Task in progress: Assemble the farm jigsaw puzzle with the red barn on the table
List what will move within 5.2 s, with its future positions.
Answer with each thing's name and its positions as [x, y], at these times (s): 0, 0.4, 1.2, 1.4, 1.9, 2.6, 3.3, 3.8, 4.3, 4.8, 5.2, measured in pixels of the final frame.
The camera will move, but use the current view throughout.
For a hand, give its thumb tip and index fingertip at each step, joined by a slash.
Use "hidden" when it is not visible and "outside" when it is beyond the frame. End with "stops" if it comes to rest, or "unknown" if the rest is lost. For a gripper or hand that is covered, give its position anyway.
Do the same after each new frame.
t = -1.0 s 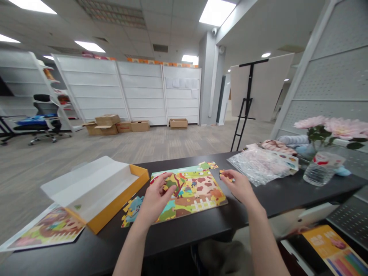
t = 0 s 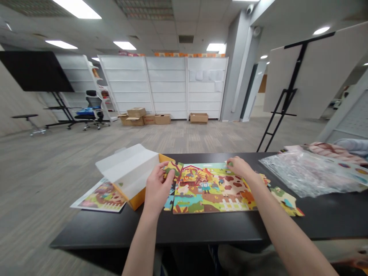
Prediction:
green and brown tree puzzle piece: [172, 169] [156, 169] [153, 172] [148, 194] [144, 215] stops
blue puzzle piece with yellow edge: [172, 192] [172, 192] [172, 192] [172, 192] [172, 192] [164, 189] [155, 169] [147, 169] [159, 172] [189, 177] [192, 178]
blue spotted puzzle piece: [168, 204] [168, 204] [168, 204] [168, 204] [168, 204] [168, 204] [168, 204] [159, 200] [178, 186] [197, 184] [202, 185]
left hand: [175, 171]/[170, 164] [158, 168]/[152, 163] [154, 173]/[152, 165] [149, 186]/[151, 185] [142, 206]/[143, 201] [161, 195]/[158, 186] [156, 173]/[150, 171] [151, 173]/[145, 166] [163, 172]/[160, 170] [193, 175]/[188, 173] [200, 180]/[192, 175]
right hand: [228, 165]/[227, 164] [229, 166]/[228, 164] [228, 167]/[229, 166] [228, 167]/[229, 166] [228, 167]/[229, 166] [228, 167]/[229, 166] [189, 180]/[190, 179] [165, 208]/[166, 191] [180, 187]/[179, 181] [196, 182]/[194, 178] [200, 187]/[198, 181]

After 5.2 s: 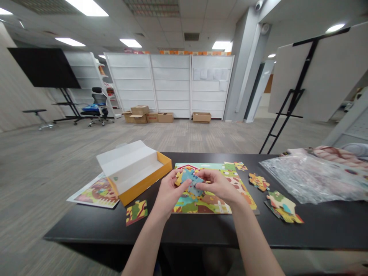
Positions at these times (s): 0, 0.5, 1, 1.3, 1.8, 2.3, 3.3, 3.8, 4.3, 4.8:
blue puzzle piece with yellow edge: [185, 178] [183, 175] [185, 177] [180, 174] [208, 154] [192, 159] [164, 157] [168, 156] [164, 158] [163, 160]
blue spotted puzzle piece: [195, 185] [195, 182] [196, 180] [194, 176] [218, 156] [204, 159] [178, 156] [182, 155] [178, 156] [177, 161]
yellow hay puzzle piece: hidden hidden hidden hidden hidden hidden [187, 174] [187, 174] [200, 173] [183, 175]
left hand: [194, 180]/[187, 174] [191, 176]/[187, 173] [192, 180]/[187, 172] [188, 175]/[182, 170] [212, 155]/[207, 152] [200, 159]/[194, 157] [172, 156]/[166, 153] [174, 154]/[168, 152] [170, 156]/[163, 153] [171, 160]/[165, 156]
right hand: [194, 187]/[193, 181] [192, 176]/[194, 179] [193, 178]/[194, 181] [204, 171]/[204, 172] [226, 173]/[224, 173] [220, 192]/[218, 185] [201, 170]/[201, 168] [198, 168]/[198, 165] [202, 175]/[205, 169] [191, 169]/[189, 168]

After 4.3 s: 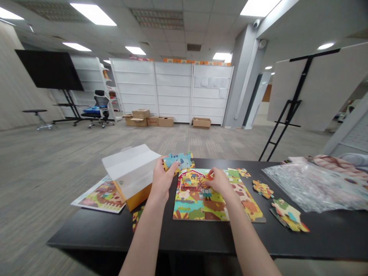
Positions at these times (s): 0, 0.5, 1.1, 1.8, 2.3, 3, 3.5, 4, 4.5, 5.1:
blue puzzle piece with yellow edge: [172, 163] [171, 165] [204, 175] [214, 182] [214, 178] stops
blue spotted puzzle piece: [186, 161] [185, 166] [213, 181] [223, 185] [222, 180] stops
yellow hay puzzle piece: [206, 179] [190, 180] hidden hidden hidden hidden hidden hidden hidden hidden
cream and green puzzle piece: [287, 211] [287, 211] [287, 211] [287, 211] [287, 211] [287, 211] [287, 211] [287, 211] [285, 209] [284, 203]
left hand: [179, 161]/[171, 158] [179, 165]/[172, 161] [209, 177]/[205, 169] [219, 182]/[219, 174] [221, 183]/[221, 180] [233, 174]/[236, 170] [234, 177]/[236, 174] [234, 177]/[234, 174] [240, 173]/[242, 169] [219, 179]/[219, 179]
right hand: [207, 181]/[210, 175] [196, 174]/[195, 173] [243, 167]/[242, 165] [250, 171]/[248, 170] [252, 171]/[250, 172] [251, 173]/[249, 174] [254, 174]/[251, 175] [281, 177]/[276, 178] [292, 206]/[292, 201] [286, 213]/[286, 206]

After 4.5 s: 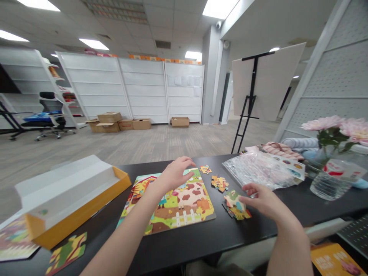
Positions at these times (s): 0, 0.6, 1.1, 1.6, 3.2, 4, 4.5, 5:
cream and green puzzle piece: [235, 201] [233, 196] [235, 191] [233, 188] stops
yellow and light blue puzzle piece: hidden hidden hidden [237, 205] hidden [189, 191] [155, 189] [167, 166]
left hand: [193, 173]/[195, 168] [163, 186]/[166, 186] [148, 192]/[149, 189] [149, 194]/[152, 191] [141, 198]/[146, 198] [159, 198]/[162, 195] [152, 194]/[151, 183] [161, 169]/[163, 161]
right hand: [240, 197]/[242, 191] [237, 204]/[239, 197] [242, 193]/[242, 190] [233, 209]/[242, 199] unknown

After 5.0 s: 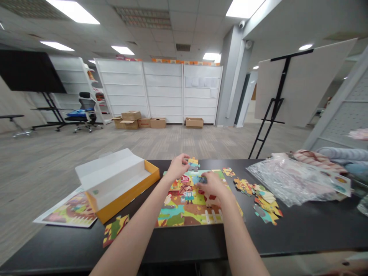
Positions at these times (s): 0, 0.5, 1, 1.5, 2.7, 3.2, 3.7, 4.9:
yellow and light blue puzzle piece: [193, 164] [186, 167] [177, 185] [168, 193] [164, 197] [165, 195] [165, 197] [165, 194]
left hand: [188, 166]/[190, 159] [181, 169]/[183, 161] [174, 187]/[174, 178] [158, 192]/[161, 189] [163, 203]/[160, 197] [162, 200]/[161, 193] [159, 202]/[160, 193] [158, 198]/[158, 193]
right hand: [198, 184]/[201, 178] [201, 192]/[201, 181] [184, 186]/[183, 180] [174, 194]/[175, 188] [170, 198]/[170, 190] [169, 203]/[167, 192] [172, 202]/[170, 202] [175, 185]/[176, 180]

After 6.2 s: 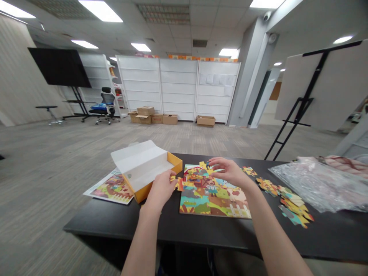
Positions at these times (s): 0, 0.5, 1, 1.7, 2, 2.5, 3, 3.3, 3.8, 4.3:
yellow hay puzzle piece: [207, 169] [204, 188] [203, 188] [198, 187] [197, 184] hidden hidden hidden hidden hidden
orange and red puzzle piece: [178, 183] [179, 181] [169, 186] stops
left hand: [174, 180]/[175, 175] [181, 179]/[181, 175] [192, 186]/[193, 185] [191, 192]/[192, 190] [191, 192]/[192, 191] [198, 187]/[200, 187] [196, 186]/[199, 187] [201, 188]/[202, 188] [201, 192]/[203, 194] [209, 186]/[210, 186]
right hand: [211, 176]/[209, 167] [212, 191]/[211, 184] [214, 194]/[215, 188] [206, 194]/[204, 192] [224, 186]/[224, 181] [254, 189]/[254, 184] [250, 190]/[249, 187] [226, 198]/[224, 194] [221, 199]/[219, 195] [233, 191]/[233, 186]

